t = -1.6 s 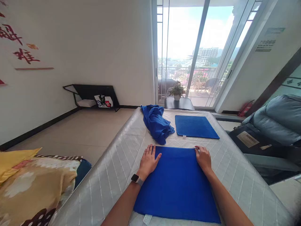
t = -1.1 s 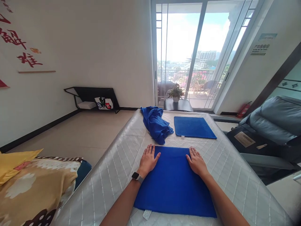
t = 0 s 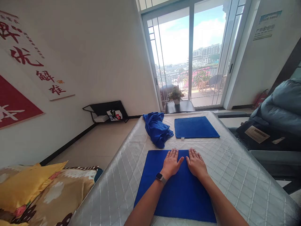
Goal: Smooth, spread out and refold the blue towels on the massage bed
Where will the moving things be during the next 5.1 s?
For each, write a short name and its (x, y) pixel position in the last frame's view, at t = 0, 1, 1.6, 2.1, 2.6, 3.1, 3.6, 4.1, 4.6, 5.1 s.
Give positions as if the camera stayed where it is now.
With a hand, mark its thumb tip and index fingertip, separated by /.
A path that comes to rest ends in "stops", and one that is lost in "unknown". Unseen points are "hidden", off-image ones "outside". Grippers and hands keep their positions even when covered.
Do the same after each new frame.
left hand: (183, 158)/(178, 150) (159, 156)/(155, 149) (158, 156)/(153, 149) (195, 161)/(191, 153) (156, 162)/(152, 154) (156, 162)/(151, 153) (193, 191)/(192, 172) (167, 185)/(162, 170) (152, 188)/(147, 173) (173, 196)/(168, 175)
right hand: (187, 157)/(190, 149) (188, 157)/(191, 149) (188, 163)/(191, 154) (191, 165)/(190, 155) (189, 163)/(191, 154) (190, 174)/(192, 162) (193, 184)/(195, 172) (193, 185)/(196, 172) (193, 195)/(195, 178) (194, 207)/(196, 188)

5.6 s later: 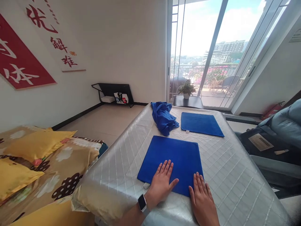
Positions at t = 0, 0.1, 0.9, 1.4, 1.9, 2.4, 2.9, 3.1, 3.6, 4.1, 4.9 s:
left hand: (176, 179)/(174, 163) (165, 175)/(161, 160) (152, 173)/(146, 159) (195, 176)/(192, 160) (156, 163)/(152, 151) (153, 161)/(152, 150) (193, 164)/(190, 152) (195, 162)/(192, 150) (156, 149)/(153, 141) (156, 149)/(153, 142) (196, 151)/(193, 143)
right hand: (189, 188)/(193, 174) (189, 188)/(193, 174) (189, 170)/(193, 160) (190, 172)/(191, 162) (190, 171)/(193, 161) (188, 156)/(192, 148) (190, 158)/(191, 149) (191, 158)/(191, 150) (189, 156)/(192, 149) (190, 149)/(193, 142) (192, 151)/(192, 143)

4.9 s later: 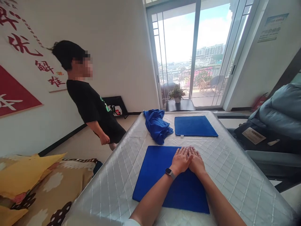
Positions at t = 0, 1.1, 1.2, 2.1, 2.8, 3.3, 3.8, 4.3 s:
left hand: (192, 156)/(189, 148) (155, 152)/(150, 146) (155, 152)/(150, 146) (192, 162)/(189, 152) (156, 160)/(150, 152) (152, 160)/(148, 151) (199, 193)/(197, 174) (151, 188)/(148, 171)
right hand: (189, 156)/(188, 148) (187, 154)/(190, 147) (187, 155)/(189, 147) (189, 162)/(187, 153) (187, 160)/(189, 152) (188, 173)/(191, 163) (193, 191)/(191, 177) (191, 192)/(193, 177)

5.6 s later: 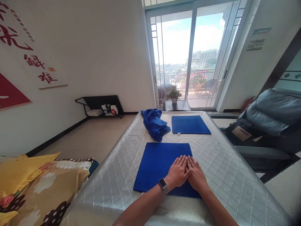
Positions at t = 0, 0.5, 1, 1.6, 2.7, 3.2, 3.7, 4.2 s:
left hand: (191, 170)/(189, 158) (152, 165)/(147, 156) (149, 162)/(145, 154) (188, 152)/(187, 146) (150, 148)/(146, 144) (157, 150)/(157, 144) (180, 178)/(180, 163) (148, 177)/(145, 164)
right hand: (187, 169)/(186, 158) (186, 167)/(187, 158) (183, 151)/(185, 144) (185, 153)/(184, 145) (183, 151)/(185, 145) (184, 175)/(186, 163) (184, 179)/(187, 167) (185, 180)/(187, 168)

